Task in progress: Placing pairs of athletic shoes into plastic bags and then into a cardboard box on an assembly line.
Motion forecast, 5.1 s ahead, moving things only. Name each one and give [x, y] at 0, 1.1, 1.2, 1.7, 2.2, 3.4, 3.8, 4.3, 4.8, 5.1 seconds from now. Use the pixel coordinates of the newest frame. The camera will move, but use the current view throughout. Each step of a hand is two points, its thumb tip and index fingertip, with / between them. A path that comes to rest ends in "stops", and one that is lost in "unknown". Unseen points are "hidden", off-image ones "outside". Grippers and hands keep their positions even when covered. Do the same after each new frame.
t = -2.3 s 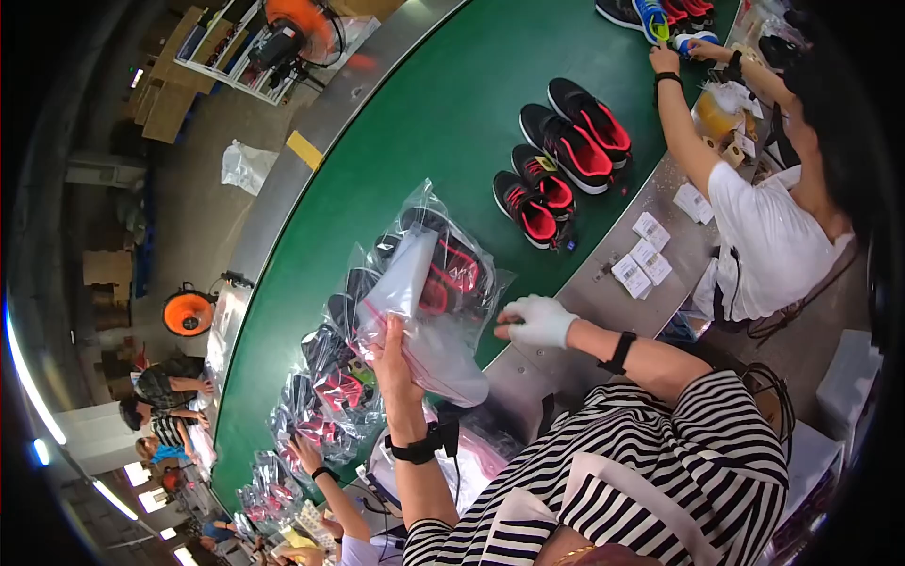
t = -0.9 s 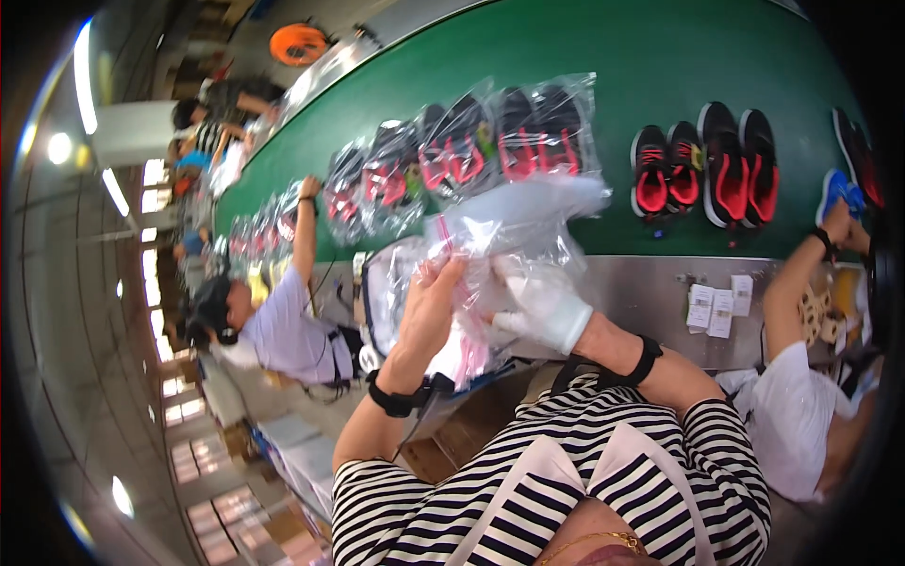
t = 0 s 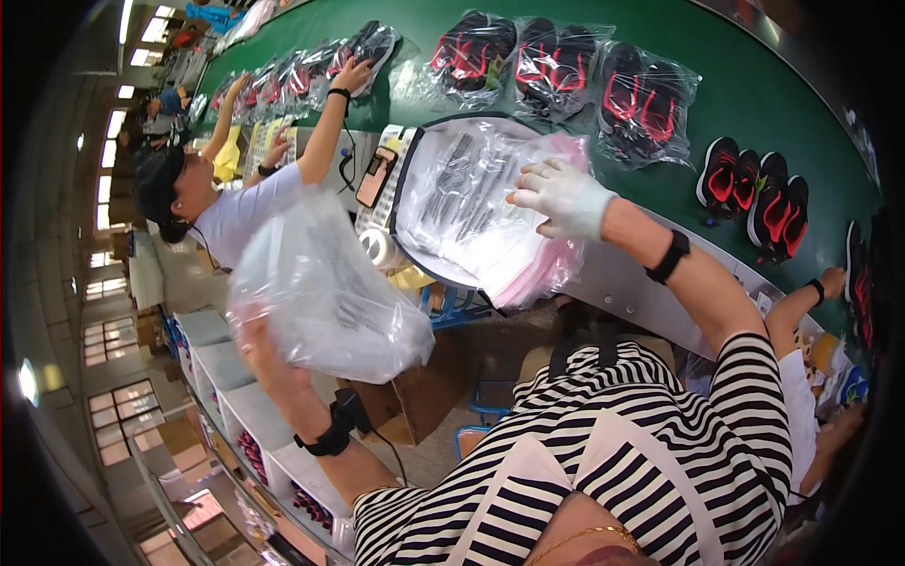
bunch of clear plastic bags: [328, 294] [516, 219] [495, 160] [693, 218] [656, 202] [634, 136] [615, 132] [623, 148] [676, 183] [756, 171]
small pair of black and red sneakers: [727, 177] [727, 177] [727, 177] [727, 177] [727, 177] [701, 157] [692, 152] [755, 151] [749, 223] [800, 234]
clear plastic bag: hidden [746, 148] [816, 173] [789, 232] [748, 219] [714, 144] [704, 131] [712, 162] [748, 197] [817, 216]
left hand: [248, 315]/[251, 297] [506, 101]/[462, 112] outside/[391, 21] [739, 124]/[713, 128] [662, 151]/[655, 156] [608, 94]/[599, 91] [587, 108]/[576, 110] [608, 120]/[594, 121] [705, 163]/[697, 155] [761, 238]/[763, 228]
right hand: [539, 218]/[524, 200] [752, 138]/[753, 131] [765, 192]/[765, 187] [751, 175]/[758, 163] [770, 144]/[786, 122] [655, 189]/[670, 174] [652, 189]/[667, 185] [783, 187]/[777, 174] [725, 265]/[742, 244] [731, 246]/[745, 225]

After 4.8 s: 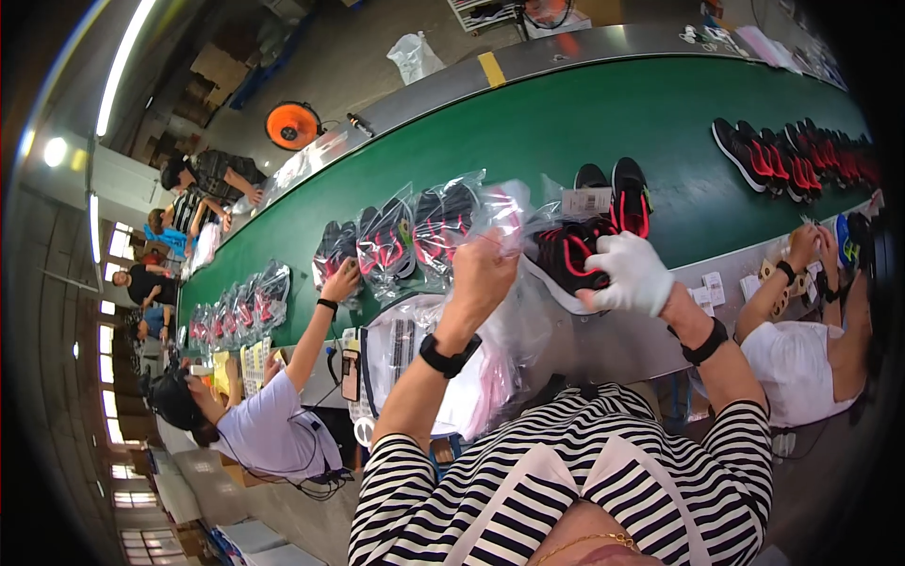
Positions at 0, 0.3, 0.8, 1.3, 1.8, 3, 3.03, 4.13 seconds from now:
bunch of clear plastic bags: [502, 276] [559, 211] [563, 210] [521, 212] [487, 263] [494, 253] [488, 245] [521, 245]
small pair of black and red sneakers: [568, 259] [613, 225] [591, 218] [503, 161] [517, 166] stops
pair of black and red sneakers: [612, 198] [612, 198] [612, 198] [612, 198] [612, 198] [612, 198] [612, 198] [654, 178]
clear plastic bag: [523, 255] [584, 209] [592, 206] [509, 157] [519, 161] stops
clear plastic bag: hidden hidden hidden hidden hidden [508, 273] [503, 267] [543, 261]
left hand: [516, 244]/[507, 243] [602, 254]/[597, 245] [577, 280]/[582, 267] [538, 263]/[529, 259] [456, 198]/[468, 205] [437, 231]/[435, 223] [431, 230]/[428, 223] [483, 192]/[481, 196]
right hand: [586, 300]/[596, 270] [577, 284]/[582, 257] [591, 221]/[589, 208] [490, 206]/[495, 201] [548, 259]/[558, 252] [535, 288]/[540, 285] [538, 283]/[539, 279] [726, 232]/[705, 212]

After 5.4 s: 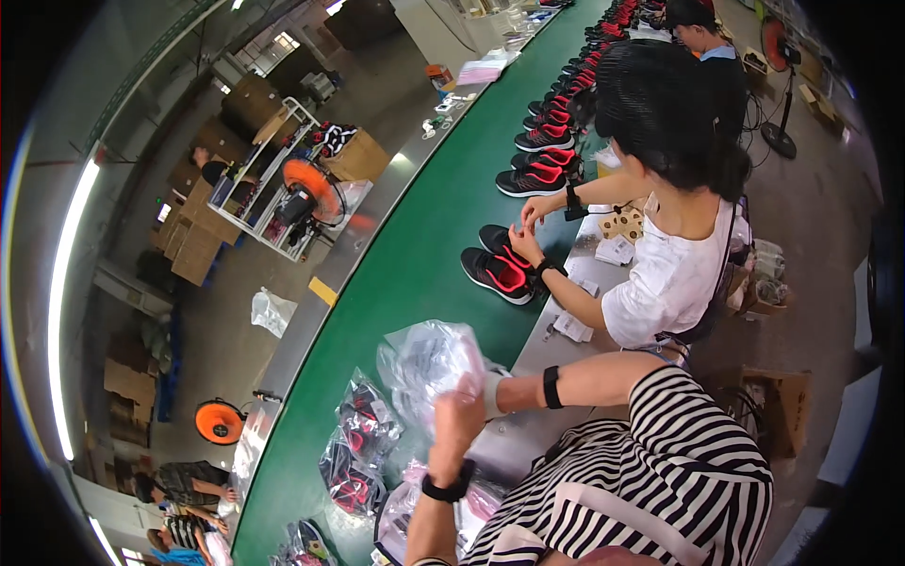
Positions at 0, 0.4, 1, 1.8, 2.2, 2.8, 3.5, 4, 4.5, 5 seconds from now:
bunch of clear plastic bags: [428, 368] [421, 377] [384, 360] [399, 400] [409, 383] [422, 409] [432, 414] [401, 431] [391, 414] [407, 407]
pair of black and red sneakers: [438, 375] [434, 365] [402, 350] [371, 381] stops
pair of black and red sneakers: [502, 263] [502, 263] [502, 263] [502, 263] [502, 263] [502, 263] [502, 263] [502, 263] [451, 304] [446, 299]
clear plastic bag: [434, 368] [431, 362] [400, 346] [371, 376] stops
clear plastic bag: hidden hidden hidden [426, 384] [452, 385] [442, 413] [448, 417] [417, 423] [411, 407] [428, 401]
left hand: [468, 385]/[461, 388] [464, 380]/[466, 374] [426, 380]/[426, 382] [369, 409]/[369, 405] [408, 399]/[410, 396] [381, 412]/[385, 416] [391, 422]/[395, 432] [359, 440]/[357, 434] [353, 418]/[355, 422] [359, 413]/[363, 415]
right hand: [451, 412]/[440, 400] [490, 392]/[490, 379] [568, 245]/[568, 258] [468, 361]/[474, 353] [461, 407]/[458, 400] [462, 426]/[459, 417] [456, 439]/[455, 432] [468, 390]/[466, 394] [493, 361]/[489, 337] [470, 342]/[480, 331]

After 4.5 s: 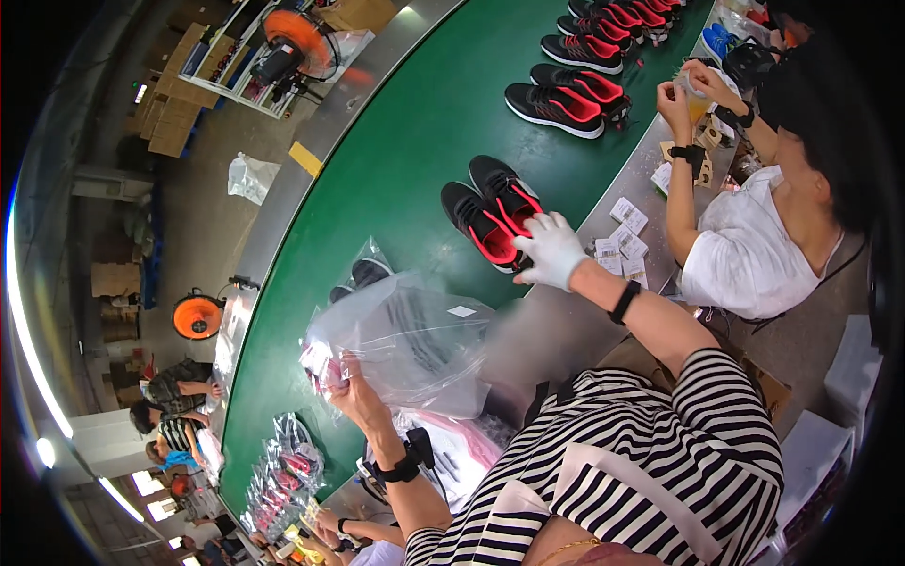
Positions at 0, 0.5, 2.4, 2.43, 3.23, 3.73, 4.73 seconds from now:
bunch of clear plastic bags: [396, 347] [414, 332] [455, 326] [447, 336] [409, 337] [403, 331] [445, 357]
pair of black and red sneakers: [492, 212] [488, 211] [467, 313] [460, 314] [378, 308] stops
clear plastic bag: [424, 347] [443, 339] [464, 297] [457, 300] [379, 303] stops
clear plastic bag: hidden hidden hidden hidden hidden [447, 316] [467, 343]
left hand: [348, 355]/[351, 357] [355, 341]/[359, 341] [494, 352]/[496, 347] [481, 361]/[484, 354] [381, 322]/[375, 314] [362, 341]/[363, 332] [399, 375]/[400, 364]
right hand: [523, 280]/[522, 248] [500, 254]/[511, 239] [481, 377]/[472, 365] [477, 377]/[469, 365] [470, 356]/[478, 348] [506, 284]/[512, 271] [477, 378]/[471, 358]

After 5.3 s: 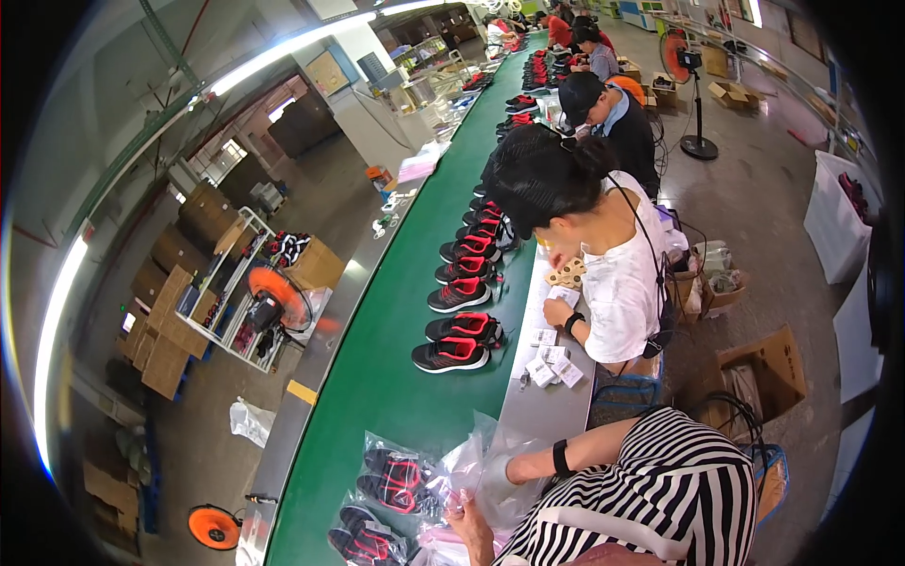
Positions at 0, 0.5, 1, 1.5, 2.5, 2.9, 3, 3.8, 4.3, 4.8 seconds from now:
bunch of clear plastic bags: [481, 478] [463, 493] [435, 508] [426, 470] [423, 489] [371, 434] [383, 432] [430, 430] [398, 435] [415, 473]
pair of black and red sneakers: [455, 344] [455, 344] [455, 344] [450, 362] [479, 446] [463, 412] [465, 432] [466, 432] [418, 460] [408, 461]
clear plastic bag: [498, 470] [485, 483] [472, 510] [480, 515] [457, 488] [396, 426] [411, 401] [468, 429] [414, 460] [412, 458]
left hand: [464, 492]/[469, 491] [430, 510]/[423, 503] [405, 530]/[409, 529] [397, 484]/[397, 484] [402, 460]/[398, 457] [399, 385]/[401, 387] [423, 372]/[421, 372] [465, 421]/[465, 416] [413, 452]/[412, 454] [390, 477]/[390, 475]
right hand: [492, 501]/[485, 495] [498, 506]/[485, 500] [482, 513]/[477, 511] [480, 383]/[477, 365] [499, 430]/[503, 416] [494, 464]/[493, 437] [495, 479]/[487, 452] [471, 484]/[467, 481] [439, 487]/[436, 480] [457, 448]/[466, 447]

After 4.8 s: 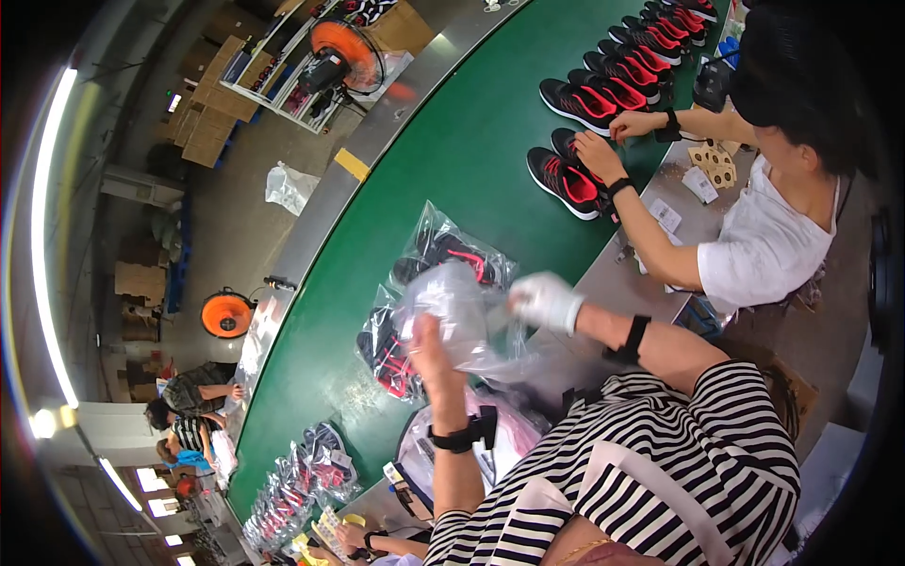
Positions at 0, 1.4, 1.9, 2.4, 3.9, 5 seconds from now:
bunch of clear plastic bags: [455, 323] [343, 472] [444, 525] [466, 507] [467, 467] [435, 353]
clear plastic bag: hidden hidden [488, 436] [488, 433] [478, 448] [490, 289]
left hand: [425, 320]/[426, 315] [318, 534]/[306, 522] [423, 523]/[418, 520] [432, 506]/[434, 504] [461, 435]/[439, 410] [459, 340]/[465, 343]
right hand: [515, 308]/[523, 308] [508, 360]/[506, 355] [522, 434]/[517, 427] [514, 426]/[511, 421] [442, 428]/[439, 414] [509, 325]/[500, 310]

